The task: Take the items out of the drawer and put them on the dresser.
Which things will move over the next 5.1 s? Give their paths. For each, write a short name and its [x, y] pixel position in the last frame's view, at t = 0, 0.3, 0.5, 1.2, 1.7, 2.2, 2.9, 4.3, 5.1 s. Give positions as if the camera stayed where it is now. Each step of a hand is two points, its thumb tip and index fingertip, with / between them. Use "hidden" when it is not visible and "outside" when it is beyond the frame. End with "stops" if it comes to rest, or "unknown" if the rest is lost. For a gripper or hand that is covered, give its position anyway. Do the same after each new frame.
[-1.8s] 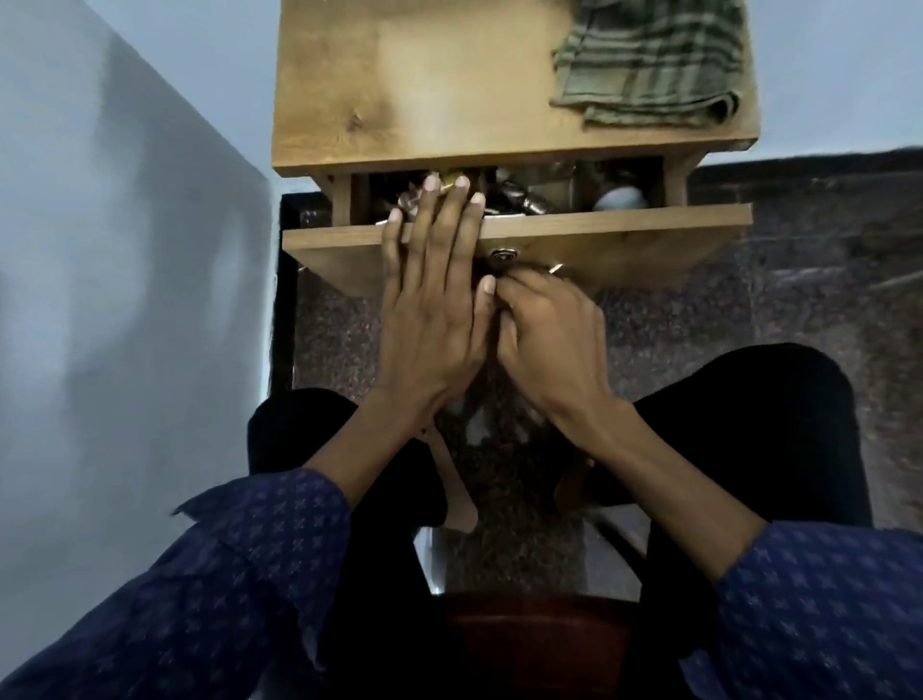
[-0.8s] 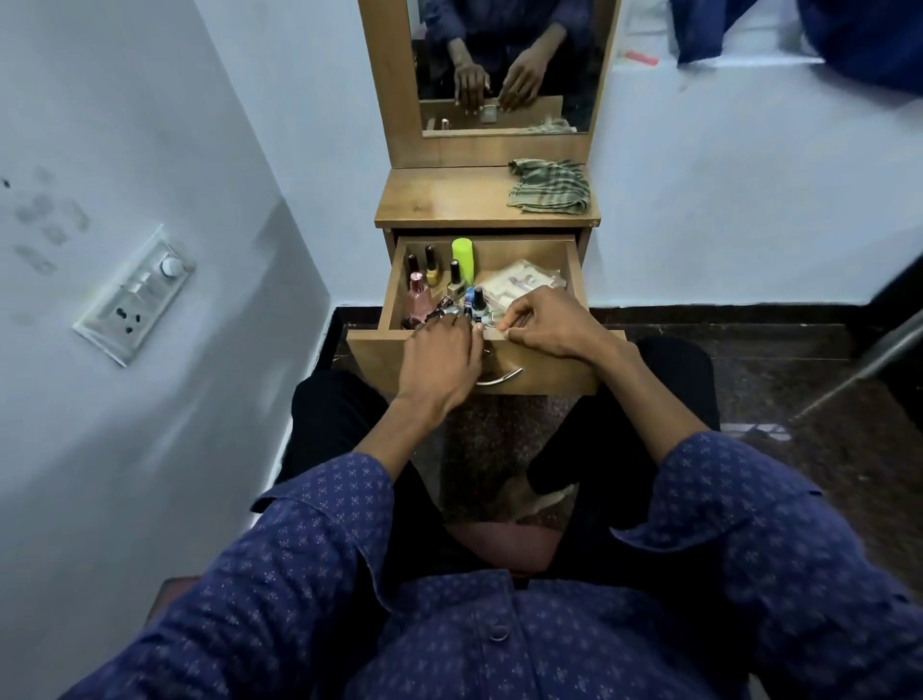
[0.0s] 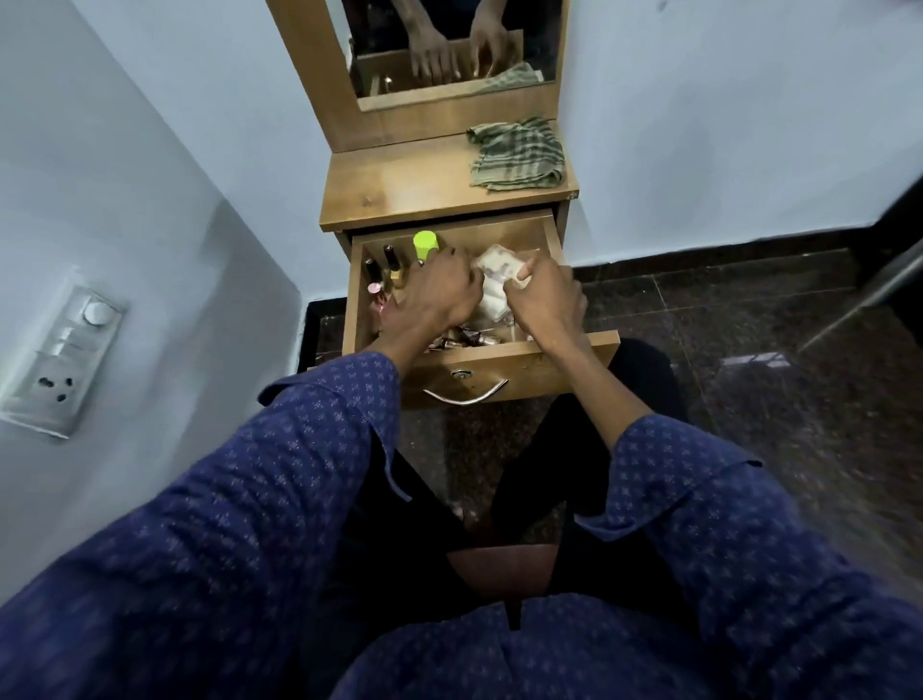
clear plastic box with white contents: [499, 279] [506, 280] [501, 275] [422, 218] [374, 179] [363, 157] stops
green nail polish with black cap: [374, 274] [374, 274] [374, 274] [374, 274] [374, 274] [374, 274] [374, 274] [349, 200] [336, 192]
yellow nail polish with black cap: [395, 270] [395, 270] [395, 270] [395, 270] [395, 270] [395, 270] [395, 270] [379, 200] [352, 188]
left hand: [477, 268]/[463, 268] [479, 273]/[471, 289] [474, 278]/[472, 291] [388, 235]/[395, 234] [366, 210]/[374, 203] [343, 208]/[344, 190] [368, 233]/[366, 239] [332, 174]/[329, 170] [320, 165]/[321, 159]
right hand: [512, 283]/[525, 276] [520, 292]/[535, 280] [519, 279]/[530, 273] [462, 215]/[471, 216] [379, 210]/[410, 147] [381, 187]/[383, 155] [385, 205]/[383, 194] [371, 170]/[369, 162] [342, 160]/[342, 153]

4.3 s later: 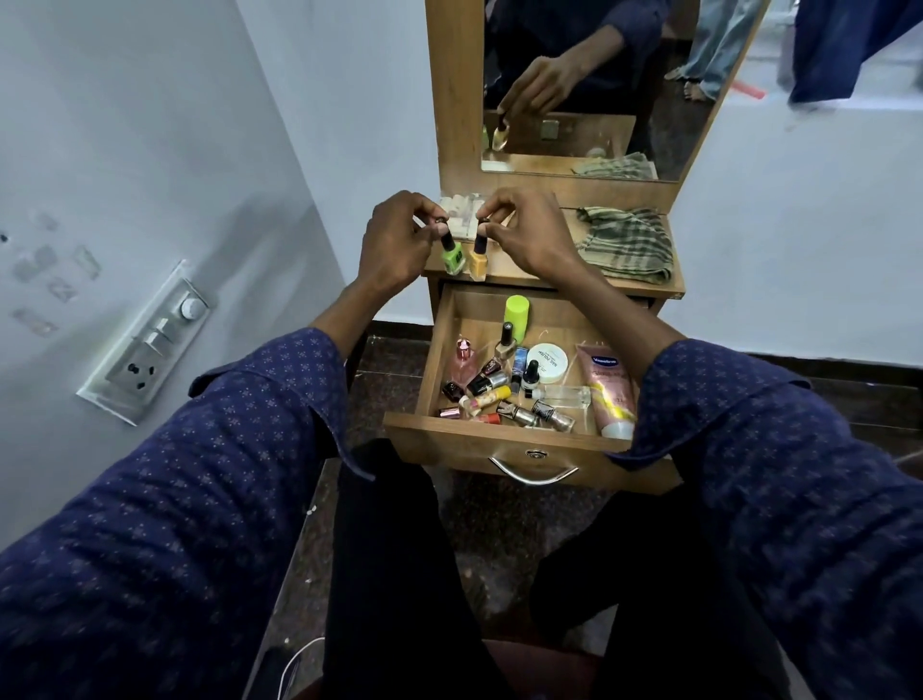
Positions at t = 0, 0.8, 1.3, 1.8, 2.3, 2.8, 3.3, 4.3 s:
green nail polish with black cap: [451, 253] [436, 239] [440, 230] stops
yellow nail polish with black cap: [479, 257] [453, 238] [454, 230] stops
tall pink bottle with metallic cap: [461, 361] [461, 361] [461, 361] [464, 354] [467, 347] [495, 250] [516, 195] [525, 185]
beige foundation bottle with black cap: [505, 342] [505, 342] [505, 342] [505, 342] [509, 339] [523, 253] [545, 202] [539, 195]
left hand: [444, 227]/[443, 223] [429, 213]/[432, 208] [445, 224]/[424, 193] [491, 350]/[465, 338] [480, 356]/[466, 342] [501, 254]/[491, 247] [521, 195]/[514, 209] [527, 194]/[524, 191]
right hand: [482, 230]/[482, 222] [452, 213]/[454, 207] [468, 229]/[473, 212] [500, 327]/[498, 312] [525, 330]/[515, 330] [534, 234]/[529, 227] [561, 188]/[547, 186] [548, 190]/[547, 168]

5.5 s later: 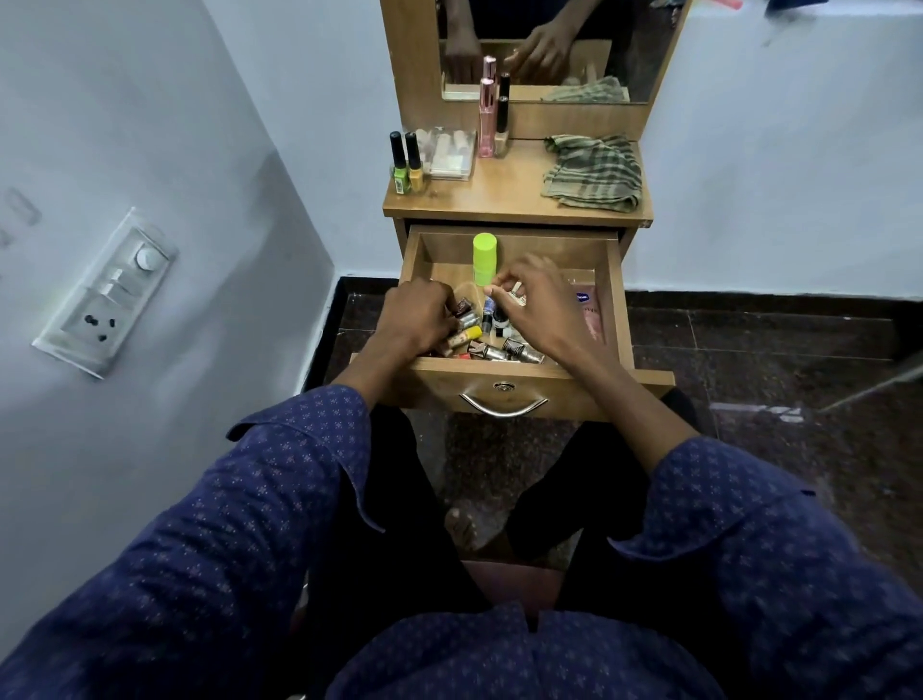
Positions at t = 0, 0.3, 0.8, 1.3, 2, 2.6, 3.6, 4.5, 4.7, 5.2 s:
dark nail polish with black cap: [460, 310] [460, 310] [461, 313] [450, 308] [424, 243] [404, 193] stops
blue nail polish bottle: [489, 309] hidden hidden hidden [451, 253] [428, 170] [420, 155] stops
dark nail polish with white cap: [432, 344] [432, 344] [432, 344] [432, 344] [432, 344] [432, 344] [432, 344] [432, 344] [439, 343] [434, 270]
grey nail polish with dark cap: [466, 322] [466, 322] [466, 322] [466, 322] [466, 322] [466, 322] [466, 322] [454, 331] [453, 329] [465, 252]
left hand: [456, 317]/[448, 305] [456, 314]/[445, 304] [455, 320]/[448, 300] [447, 302]/[445, 283] [418, 234]/[416, 206] [395, 179]/[385, 145] [423, 224]/[419, 201] [426, 331]/[429, 324] [428, 327]/[430, 320] [419, 287]/[421, 271]
right hand: [487, 291]/[496, 292] [493, 322]/[485, 312] [495, 327]/[487, 317] [488, 331]/[482, 316] [456, 235]/[463, 230] [426, 148]/[432, 140] [445, 195]/[450, 173] [472, 313]/[452, 312] [470, 313]/[453, 312] [470, 266]/[472, 252]

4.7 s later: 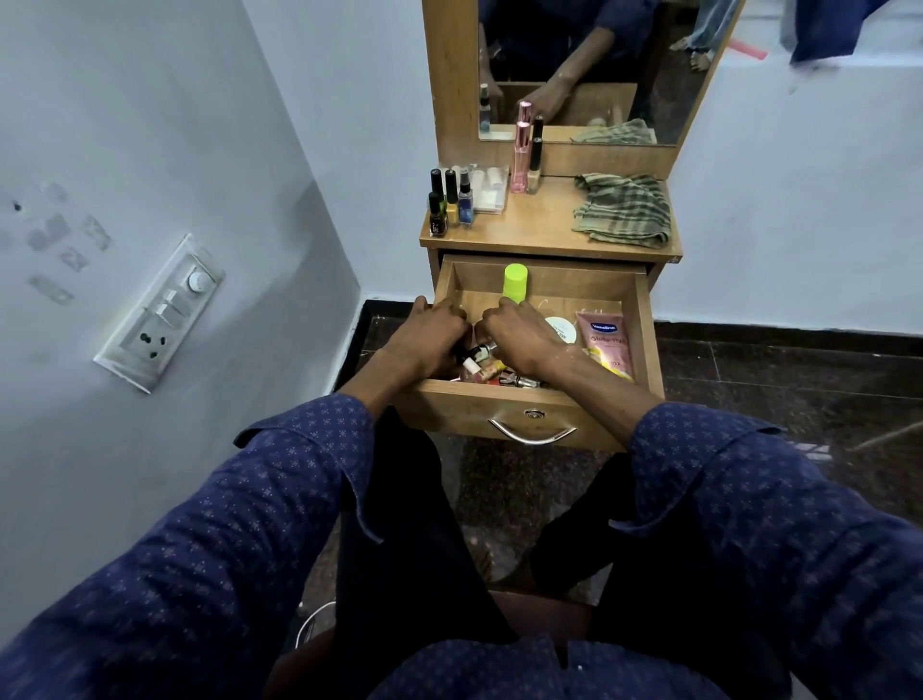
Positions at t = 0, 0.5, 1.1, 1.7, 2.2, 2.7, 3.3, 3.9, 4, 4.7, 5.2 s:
dark nail polish with white cap: [469, 365] [467, 295] [458, 229] [455, 215] stops
grey nail polish with dark cap: [483, 352] [498, 279] [497, 229] [475, 212] [468, 210] stops
lip balm with yellow cap: [489, 371] [489, 371] [489, 371] [489, 371] [489, 371] [489, 371] [476, 351] [484, 354] [483, 346] [470, 300] [467, 283]
glitter nail polish with dark cap: [519, 381] [519, 381] [519, 381] [519, 381] [519, 381] [519, 381] [519, 381] [513, 380] [511, 374] [494, 331] [504, 288]
left hand: [459, 350]/[461, 343] [452, 311]/[455, 295] [458, 246]/[446, 238] [458, 234]/[445, 230] [454, 230]/[445, 231] [464, 250]/[454, 251] [489, 351]/[462, 335] [489, 349]/[474, 333] [488, 349]/[477, 323] [467, 309]/[467, 299] [468, 289]/[463, 274]
right hand: [500, 337]/[483, 335] [502, 292]/[505, 279] [495, 238]/[507, 218] [469, 223]/[483, 203] [484, 228]/[482, 207] [486, 229]/[487, 210] [516, 349]/[507, 348] [510, 375]/[508, 361] [512, 379]/[507, 365] [493, 335]/[496, 322] [506, 280]/[517, 273]

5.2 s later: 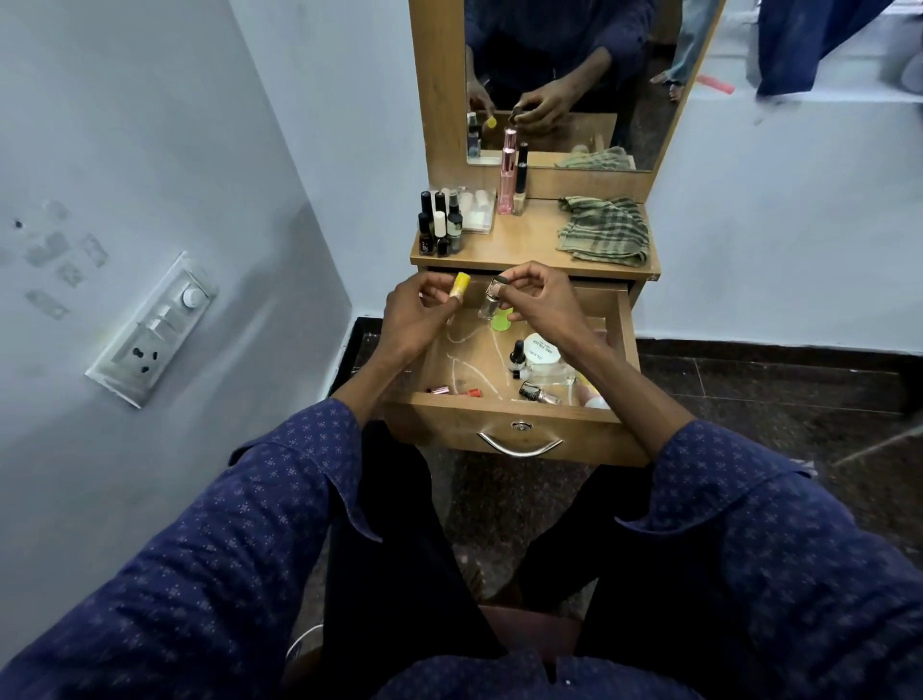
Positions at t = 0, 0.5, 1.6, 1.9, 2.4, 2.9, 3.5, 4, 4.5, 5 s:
lip balm with yellow cap: [456, 293] hidden hidden hidden [473, 221] [473, 221] [473, 221] [473, 221] [473, 221] hidden
glitter nail polish with dark cap: [492, 299] [499, 209] [489, 212] stops
lip balm with red cap: [470, 393] [470, 393] [470, 393] [470, 393] [470, 393] [475, 387] [480, 374] [500, 330] [479, 257] [477, 245]
nail polish with shiny silver cap: [537, 394] [537, 394] [537, 394] [537, 394] [537, 394] [530, 390] [519, 378] [526, 332] [511, 267] [490, 235]
left hand: [457, 299]/[452, 285] [466, 226]/[480, 211] [478, 203]/[489, 178] [499, 230]/[497, 214] [470, 380]/[471, 367] [473, 385]/[472, 378] [481, 380]/[476, 374] [495, 326]/[496, 324] [484, 268]/[475, 253] [475, 225]/[483, 208]
right hand: [494, 291]/[504, 285] [496, 210]/[501, 199] [490, 223]/[499, 203] [499, 240]/[508, 221] [529, 378]/[532, 370] [544, 392]/[543, 388] [530, 391]/[532, 378] [530, 342]/[533, 323] [513, 278]/[523, 259] [495, 246]/[502, 228]

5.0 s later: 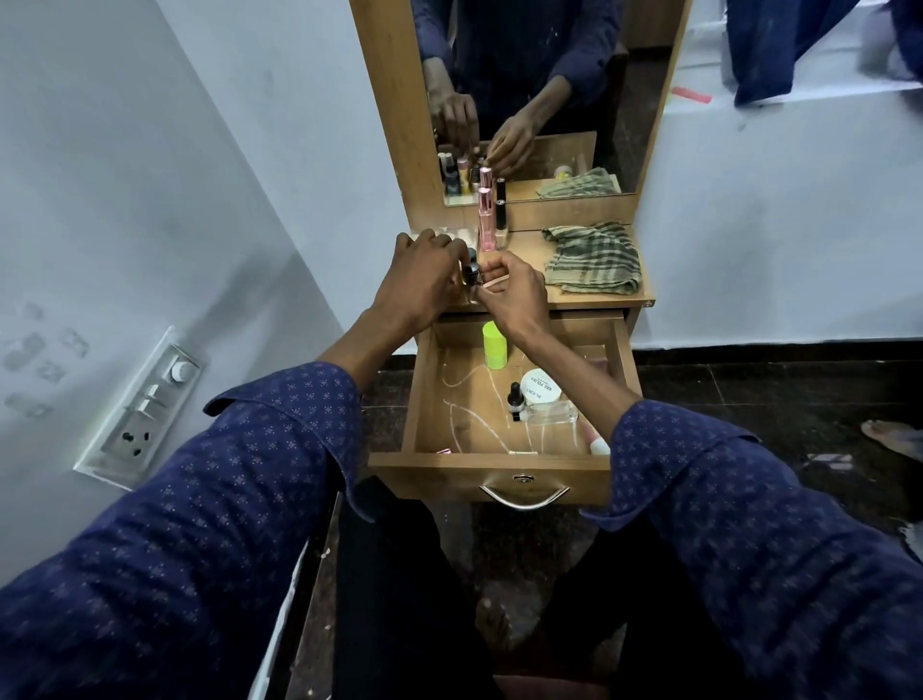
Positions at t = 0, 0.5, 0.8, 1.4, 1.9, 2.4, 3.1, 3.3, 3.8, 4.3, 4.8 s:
lip balm with red cap: [455, 299] [454, 288] [453, 284] [452, 276] stops
metallic pink lipstick: [444, 450] [444, 450] [444, 450] hidden hidden [481, 417] [464, 387] [463, 366] [457, 356] [452, 369] [454, 371]
blue lip balm tube: hidden hidden hidden hidden [502, 440] [504, 441] [505, 441] [514, 394] [505, 336] [492, 274] [482, 270]
left hand: [452, 277]/[459, 259] [448, 276]/[456, 252] [461, 289]/[454, 258] [444, 433]/[445, 435] [456, 434]/[459, 444] [483, 393]/[488, 398] [471, 365]/[472, 368] [468, 343]/[467, 350] [454, 339]/[448, 329] [451, 357]/[452, 346] [454, 364]/[460, 355]
right hand: [477, 293]/[481, 275] [472, 289]/[478, 268] [478, 294]/[489, 277] [505, 429]/[505, 434] [519, 441]/[523, 441] [521, 443]/[518, 445] [514, 442]/[513, 439] [508, 389]/[512, 387] [507, 340]/[509, 325] [492, 282]/[492, 269] [486, 297]/[487, 267]

